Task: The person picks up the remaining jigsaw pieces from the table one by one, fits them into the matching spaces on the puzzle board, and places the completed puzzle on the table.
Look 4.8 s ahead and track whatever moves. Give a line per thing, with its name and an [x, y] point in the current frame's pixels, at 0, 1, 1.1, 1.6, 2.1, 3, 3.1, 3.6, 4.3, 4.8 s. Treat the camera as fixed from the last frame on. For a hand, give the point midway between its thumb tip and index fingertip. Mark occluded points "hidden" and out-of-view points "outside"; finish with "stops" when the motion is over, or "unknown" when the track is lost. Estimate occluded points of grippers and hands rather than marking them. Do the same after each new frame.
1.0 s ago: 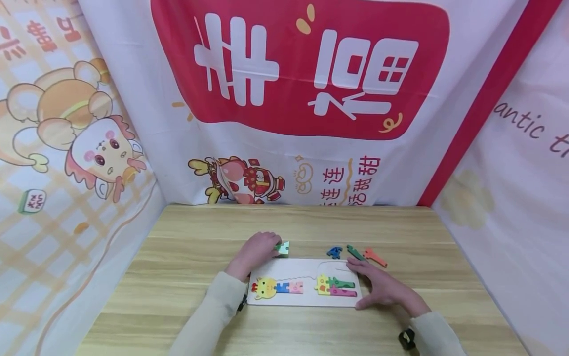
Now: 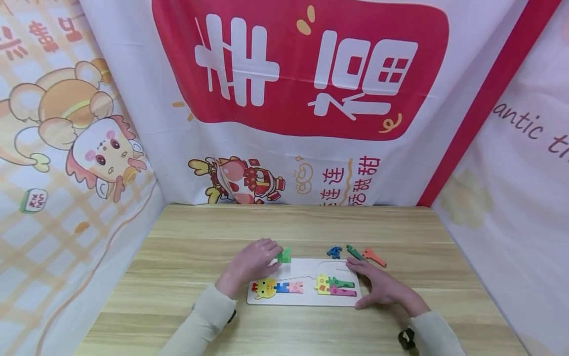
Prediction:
light green puzzle piece: [284, 255] [302, 279] [304, 280] [310, 285] stops
left hand: [278, 258] [297, 281] [299, 282] [304, 286] [306, 287] [303, 288] [303, 288] [303, 288] [303, 287] [299, 285]

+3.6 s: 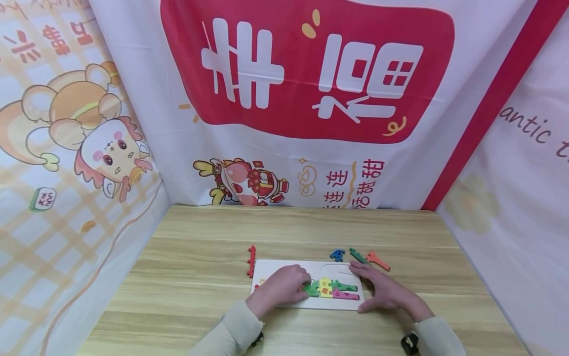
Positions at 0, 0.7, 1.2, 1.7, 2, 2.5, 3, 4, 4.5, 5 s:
red giraffe mane puzzle piece: [252, 261] [252, 261] [252, 261] [252, 261] [252, 261] [252, 261] [252, 261] [244, 263] [237, 265] [242, 256]
left hand: [305, 290] [306, 290] [302, 287] [281, 277] [270, 280] [261, 285] [261, 276] [240, 257] [228, 265] [233, 258]

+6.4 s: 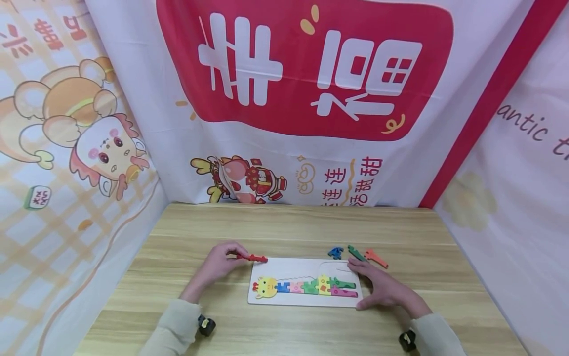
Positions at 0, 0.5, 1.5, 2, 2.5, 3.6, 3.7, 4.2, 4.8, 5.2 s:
red giraffe mane puzzle piece: [252, 258] [254, 262] [246, 243] [247, 242] [254, 246] [276, 255] [279, 257] [291, 268] [296, 274] [298, 276]
left hand: [244, 258] [247, 263] [247, 242] [244, 239] [247, 245] [270, 255] [273, 256] [285, 266] [289, 271] [291, 273]

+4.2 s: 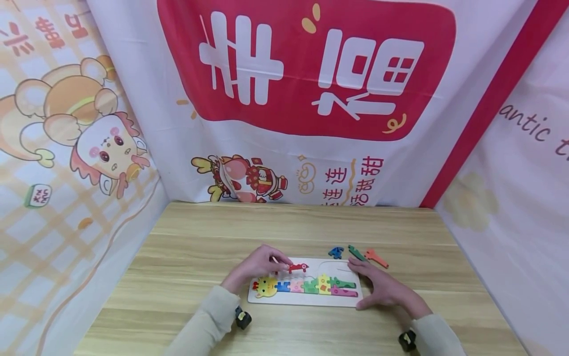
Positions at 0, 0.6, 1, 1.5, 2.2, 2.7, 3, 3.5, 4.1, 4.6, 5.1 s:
red giraffe mane puzzle piece: [292, 268] [296, 274] [298, 276] stops
left hand: [285, 266] [289, 271] [291, 272] [291, 274] [293, 275] [292, 277] [292, 277] [291, 278] [289, 268] [264, 270] [258, 277]

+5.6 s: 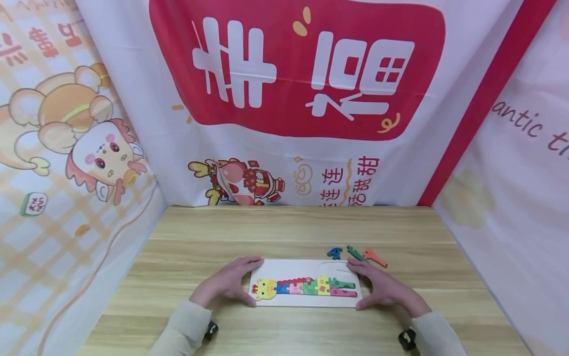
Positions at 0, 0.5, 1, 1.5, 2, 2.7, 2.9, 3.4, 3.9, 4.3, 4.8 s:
dark blue puzzle piece: [335, 253] [335, 253] [335, 253] [334, 252] [333, 252] [332, 250] [331, 252] [328, 259] [327, 261] [325, 264] [323, 270]

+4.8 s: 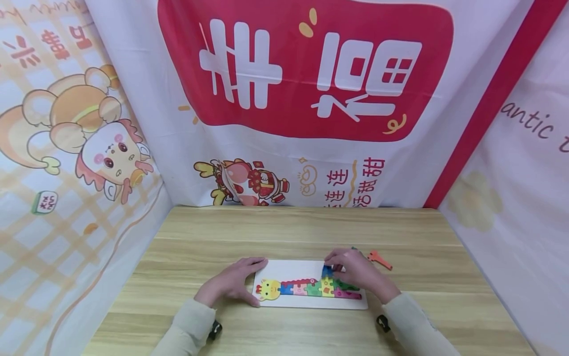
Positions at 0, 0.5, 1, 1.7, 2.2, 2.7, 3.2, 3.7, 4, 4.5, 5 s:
orange giraffe leg puzzle piece: [380, 259] [380, 259] [380, 259] [380, 259] [380, 259] [380, 259] [380, 259] [377, 257] [378, 259] [379, 259] [373, 246]
right hand: [323, 271] [323, 271] [323, 272] [322, 273] [322, 273] [338, 256] [356, 257] [360, 256] [370, 257] [373, 258] [364, 247]

